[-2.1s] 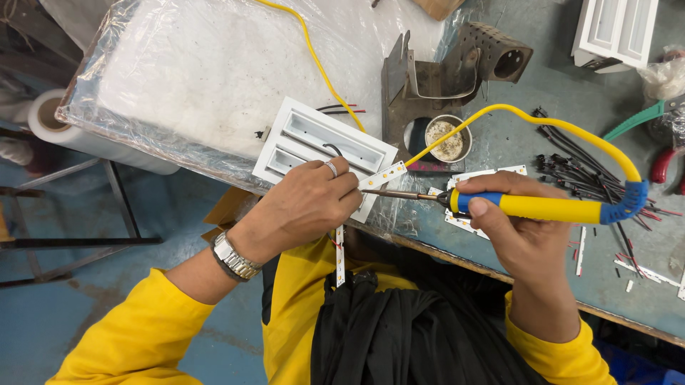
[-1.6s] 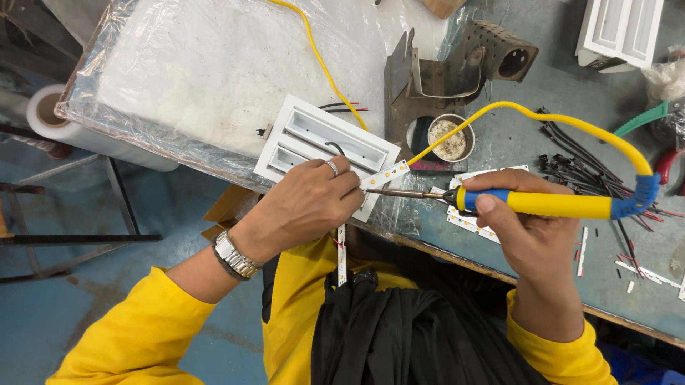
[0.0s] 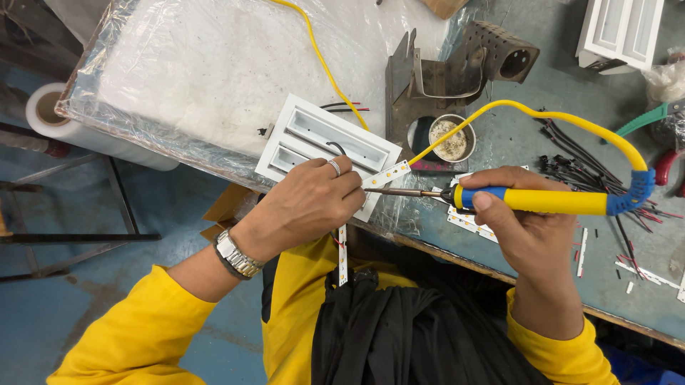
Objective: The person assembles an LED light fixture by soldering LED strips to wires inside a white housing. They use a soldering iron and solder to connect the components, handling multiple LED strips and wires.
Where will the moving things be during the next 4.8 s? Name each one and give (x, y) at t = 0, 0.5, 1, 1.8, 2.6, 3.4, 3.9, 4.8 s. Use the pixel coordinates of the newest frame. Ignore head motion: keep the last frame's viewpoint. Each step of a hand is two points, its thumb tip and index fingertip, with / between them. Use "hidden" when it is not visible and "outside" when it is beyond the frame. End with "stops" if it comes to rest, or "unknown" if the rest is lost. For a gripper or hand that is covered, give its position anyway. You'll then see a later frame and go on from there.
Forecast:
yellow and blue soldering iron: (507, 200) (522, 198) (507, 198) (507, 197) (507, 200) (505, 197) (525, 193) (545, 266)
right hand: (476, 197)/(472, 184) (492, 193)/(488, 180) (476, 195)/(471, 181) (476, 194)/(472, 181) (479, 199)/(476, 187) (473, 195)/(470, 180) (495, 188)/(492, 177) (511, 257)/(516, 240)

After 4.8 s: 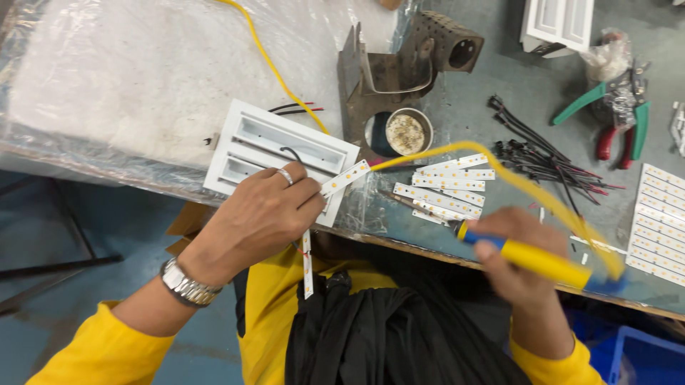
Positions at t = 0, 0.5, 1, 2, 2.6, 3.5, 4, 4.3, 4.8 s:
yellow and blue soldering iron: (507, 249) (455, 265) (442, 257) (508, 249) (520, 209) (474, 217) (476, 212) (472, 211) (481, 205)
right hand: (477, 243)/(480, 227) (438, 266)/(441, 255) (421, 254)/(428, 240) (480, 237)/(497, 220) (509, 203)/(493, 198) (446, 209)/(444, 197) (448, 205)/(445, 193) (444, 204)/(441, 190) (456, 197)/(450, 190)

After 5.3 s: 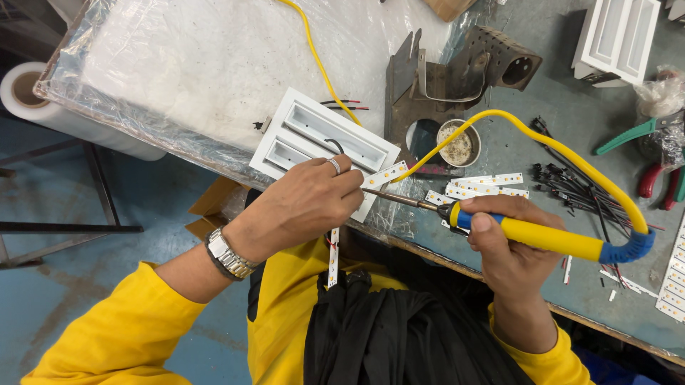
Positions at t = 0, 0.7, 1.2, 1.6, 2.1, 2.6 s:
yellow and blue soldering iron: (504, 227) (532, 230) (550, 181) (465, 136) (399, 120) (387, 127)
white LED strip: (385, 175) (386, 177) (361, 171) (362, 151) (334, 142) (308, 121)
left hand: (344, 202)/(337, 203) (344, 203)/(338, 204) (349, 174)/(347, 170) (355, 153)/(350, 153) (334, 130)/(337, 130) (324, 106)/(327, 108)
right hand: (480, 216)/(474, 203) (516, 218)/(504, 209) (537, 202)/(561, 156) (432, 163)/(454, 126) (353, 155)/(378, 130) (356, 159)/(347, 133)

